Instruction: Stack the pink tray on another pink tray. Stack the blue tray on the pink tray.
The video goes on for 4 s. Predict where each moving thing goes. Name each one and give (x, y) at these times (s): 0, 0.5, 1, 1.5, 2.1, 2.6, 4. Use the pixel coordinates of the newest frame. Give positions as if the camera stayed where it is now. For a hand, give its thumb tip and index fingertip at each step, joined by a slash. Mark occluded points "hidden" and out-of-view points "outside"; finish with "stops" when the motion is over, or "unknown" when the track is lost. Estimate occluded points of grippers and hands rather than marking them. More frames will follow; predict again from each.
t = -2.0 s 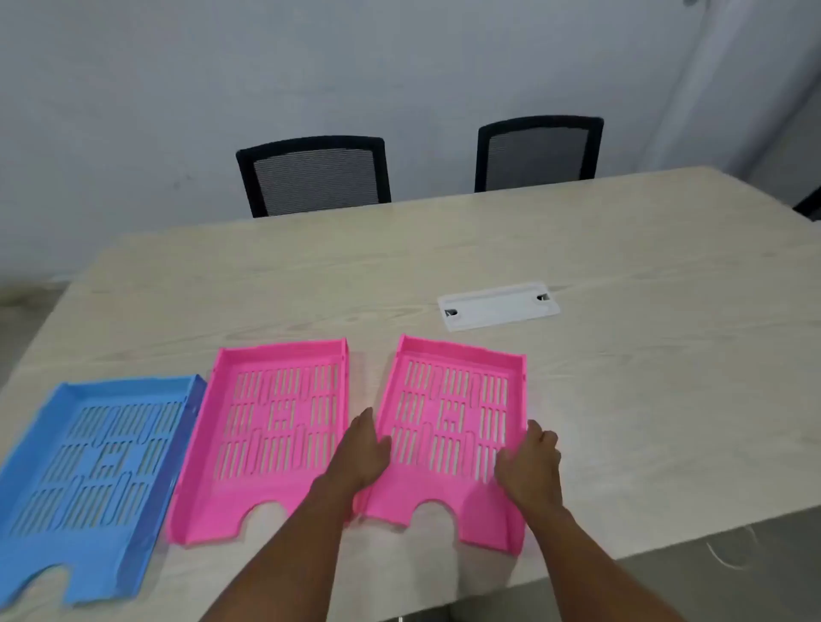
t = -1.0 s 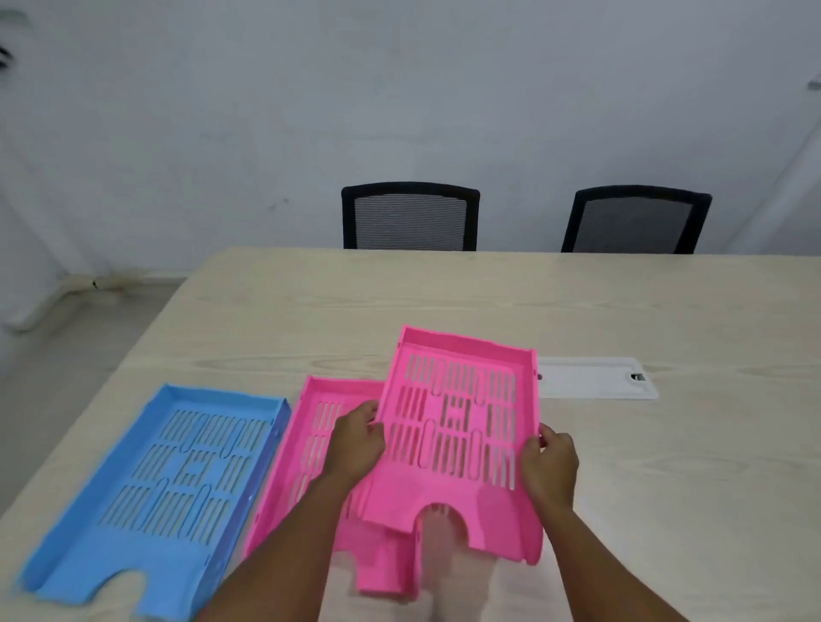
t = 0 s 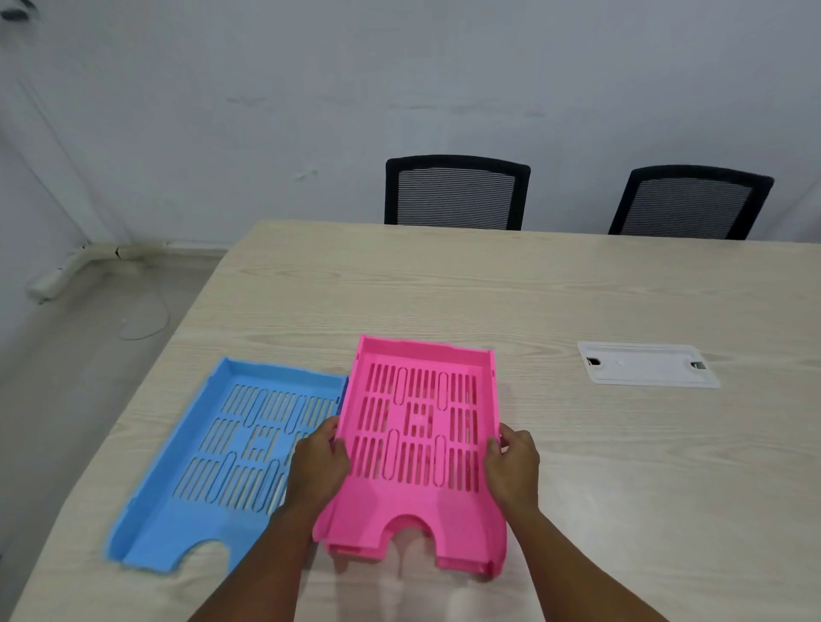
pink plastic tray: (418, 431) (426, 430) (424, 433) (426, 431) (428, 444) stops
left hand: (338, 441)/(351, 425) (346, 435)/(356, 415) (346, 437)/(353, 422) (363, 422)/(369, 435) (347, 432)/(361, 475) (323, 430)/(329, 436) (159, 454)/(174, 452)
right hand: (499, 438)/(492, 443) (506, 438)/(495, 441) (504, 444)/(491, 455) (490, 442)/(484, 447) (508, 454)/(479, 472) (496, 426)/(505, 413) (310, 471)/(329, 429)

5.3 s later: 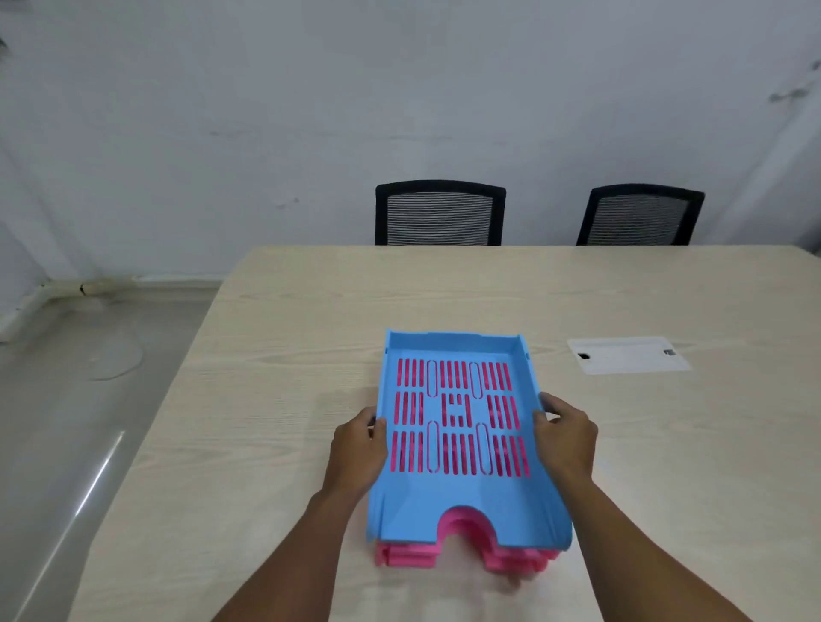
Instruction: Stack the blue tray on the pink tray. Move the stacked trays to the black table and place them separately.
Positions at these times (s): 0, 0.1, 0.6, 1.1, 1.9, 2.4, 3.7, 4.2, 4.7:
pink plastic tray: (457, 445) (457, 445) (457, 445) (457, 445) (457, 445) (457, 445) (417, 448) (264, 499) outside
blue plastic tray: (457, 419) (467, 422) (464, 424) (464, 424) (458, 415) (458, 417) (419, 424) (249, 481) outside
left hand: (383, 417)/(393, 418) (393, 420)/(403, 420) (395, 423)/(399, 422) (390, 420)/(390, 421) (387, 407)/(392, 425) (386, 406)/(387, 411) (363, 441)/(364, 442) (130, 547)/(185, 538) outside
right hand: (542, 410)/(543, 394) (549, 413)/(551, 398) (541, 415)/(543, 399) (541, 418)/(540, 403) (534, 413)/(523, 415) (534, 415)/(522, 419) (484, 416)/(464, 430) (332, 431)/(317, 453) outside

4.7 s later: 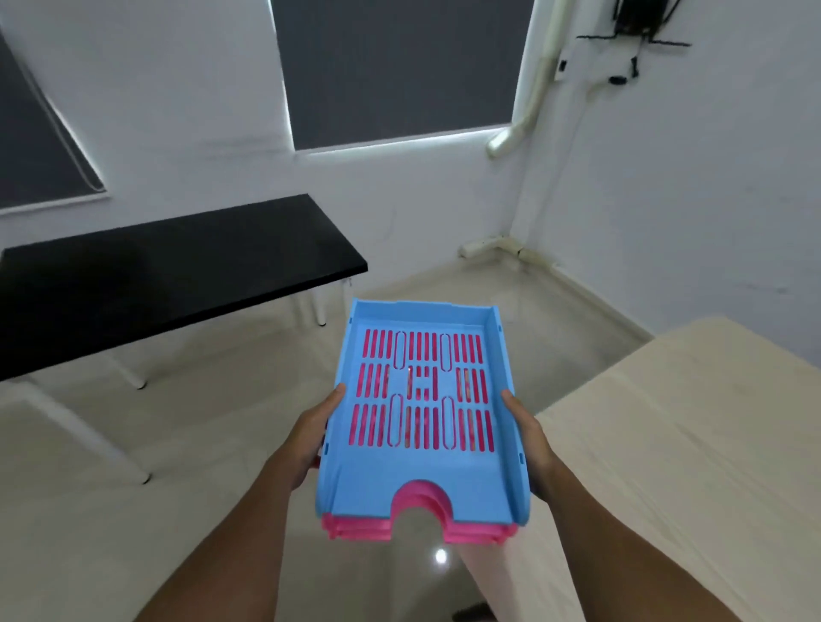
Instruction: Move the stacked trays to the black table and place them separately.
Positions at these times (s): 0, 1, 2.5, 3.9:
pink plastic tray: (422, 414) (207, 267) (179, 238) (181, 240)
blue plastic tray: (422, 392) (207, 263) (180, 235) (276, 210)
left hand: (346, 386)/(365, 407) (132, 252)/(159, 272) (123, 226)/(129, 232) (233, 195)/(235, 201)
right hand: (500, 395)/(475, 409) (245, 230)/(240, 251) (209, 210)/(212, 212) (309, 191)/(310, 191)

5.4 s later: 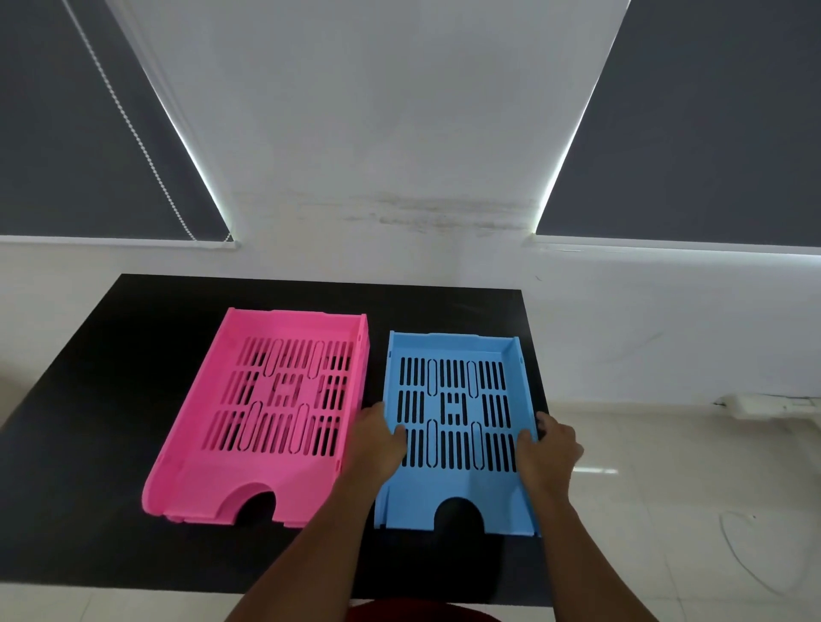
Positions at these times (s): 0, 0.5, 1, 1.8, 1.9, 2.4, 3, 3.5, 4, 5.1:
pink plastic tray: (282, 398) (282, 398) (282, 399) (160, 374) (138, 379) (124, 402) (153, 402) (146, 400) (146, 400) (162, 401)
blue plastic tray: (454, 417) (458, 416) (458, 416) (458, 416) (458, 416) (458, 416) (458, 416) (458, 416) (458, 416) (432, 419)
left hand: (403, 425)/(388, 404) (315, 379)/(318, 364) (188, 415)/(201, 421) (32, 397)/(41, 405) (5, 403)/(12, 413) outside (15, 410)/(20, 395) (149, 411)/(154, 396) (192, 424)/(179, 401) (192, 441)/(185, 414)
right hand: (529, 433)/(533, 420) (402, 398)/(407, 386) (341, 410)/(337, 416) (205, 374)/(205, 372) (178, 377)/(183, 371) (151, 411)/(163, 390) (172, 398)/(182, 387) (296, 431)/(309, 417) (335, 436)/(386, 428) (332, 448)/(356, 436)

